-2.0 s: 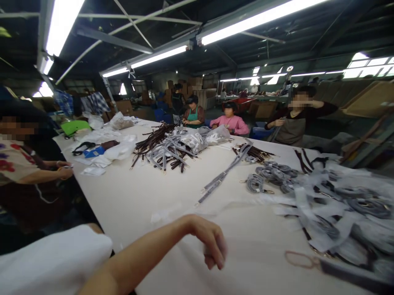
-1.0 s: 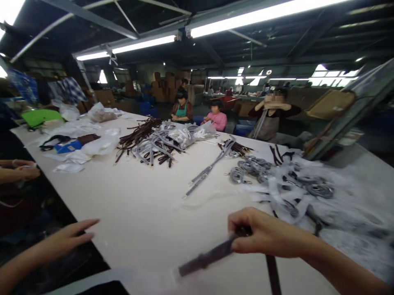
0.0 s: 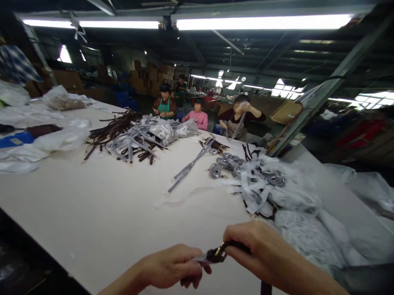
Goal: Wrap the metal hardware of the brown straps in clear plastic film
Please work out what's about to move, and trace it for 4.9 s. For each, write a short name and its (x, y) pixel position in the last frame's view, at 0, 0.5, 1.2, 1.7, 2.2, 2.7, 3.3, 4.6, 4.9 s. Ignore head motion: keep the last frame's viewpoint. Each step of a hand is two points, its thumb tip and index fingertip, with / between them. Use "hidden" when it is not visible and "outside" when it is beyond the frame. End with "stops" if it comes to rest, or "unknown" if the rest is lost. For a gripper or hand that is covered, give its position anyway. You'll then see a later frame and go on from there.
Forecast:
brown strap with metal buckle: (220, 252) (224, 256) (225, 242) (222, 234) (219, 220) (222, 224) (222, 219) stops
clear plastic film sleeve: (198, 260) (205, 254) (210, 254) (211, 248) (203, 233) (209, 238) (207, 235) (211, 234) (213, 234)
left hand: (199, 274)/(208, 281) (209, 255)/(219, 266) (211, 270)/(217, 268) (219, 249)/(222, 260) (208, 240)/(209, 228) (212, 230)/(219, 242) (218, 246)/(214, 241) (219, 251)/(219, 243) (220, 247)/(222, 240)
right hand: (228, 247)/(229, 255) (228, 250)/(233, 261) (227, 240)/(231, 248) (221, 230)/(227, 236) (223, 216)/(228, 223) (221, 214)/(223, 212) (232, 227)/(231, 230) (237, 230)/(234, 234) (229, 237)/(226, 238)

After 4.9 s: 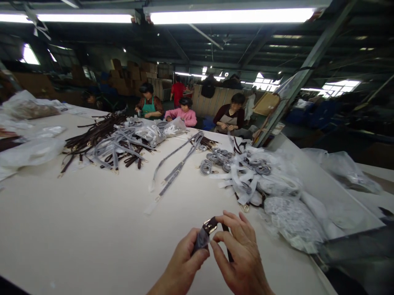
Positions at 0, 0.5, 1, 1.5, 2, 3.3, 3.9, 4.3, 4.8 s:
brown strap with metal buckle: (212, 224) (213, 227) (215, 230) (215, 235) (211, 237) (214, 237) (216, 240) (217, 240) (217, 245)
clear plastic film sleeve: (201, 240) (203, 242) (201, 245) (202, 245) (202, 247) (201, 245) (202, 249) (204, 249) (205, 254)
left hand: (209, 254)/(211, 245) (214, 246)/(214, 244) (206, 261)/(205, 255) (205, 250)/(209, 264) (210, 256)/(205, 261) (204, 253)/(207, 251) (210, 257)/(209, 261) (210, 255)/(209, 260) (210, 260)/(212, 263)
right hand: (218, 241)/(214, 243) (215, 241)/(211, 241) (228, 229)/(222, 220) (216, 247)/(210, 244) (215, 249)/(209, 253) (217, 252)/(217, 255) (214, 253)/(208, 255) (217, 255)/(212, 257) (211, 260)/(210, 267)

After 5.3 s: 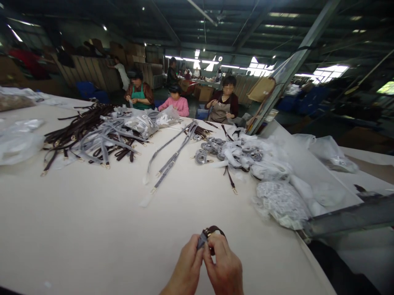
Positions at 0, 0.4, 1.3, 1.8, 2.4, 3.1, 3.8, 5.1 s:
brown strap with metal buckle: (212, 230) (209, 234) (200, 270) (198, 270) (195, 280) (200, 289) (202, 289) (210, 182)
clear plastic film sleeve: (201, 241) (199, 244) (188, 265) (187, 270) (185, 289) (185, 289) (188, 292) (140, 247)
left hand: (205, 245)/(208, 247) (204, 249)/(206, 250) (188, 286)/(199, 243) outside/(198, 252) outside outside outside outside
right hand: (211, 245)/(207, 246) (207, 244)/(205, 250) (197, 268)/(197, 281) (193, 272)/(191, 283) (199, 287)/outside (211, 288)/outside (205, 292)/outside (201, 189)/(213, 193)

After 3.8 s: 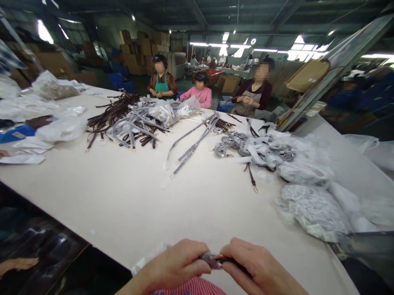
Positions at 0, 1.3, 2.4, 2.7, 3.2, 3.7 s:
brown strap with metal buckle: (220, 261) (240, 166) (199, 239) (213, 210) (177, 200) (186, 206)
clear plastic film sleeve: (206, 260) (166, 215) (153, 273) (181, 240) (160, 237) (166, 244)
left hand: (206, 272)/(204, 274) (146, 262)/(155, 249) (155, 276)/(174, 271) (179, 245)/(198, 244) (154, 229)/(174, 251) (167, 258)/(184, 257)
right hand: (224, 264)/(224, 273) (234, 168)/(243, 176) (219, 238)/(232, 242) (228, 199)/(241, 204) (191, 173)/(205, 181) (194, 186)/(205, 195)

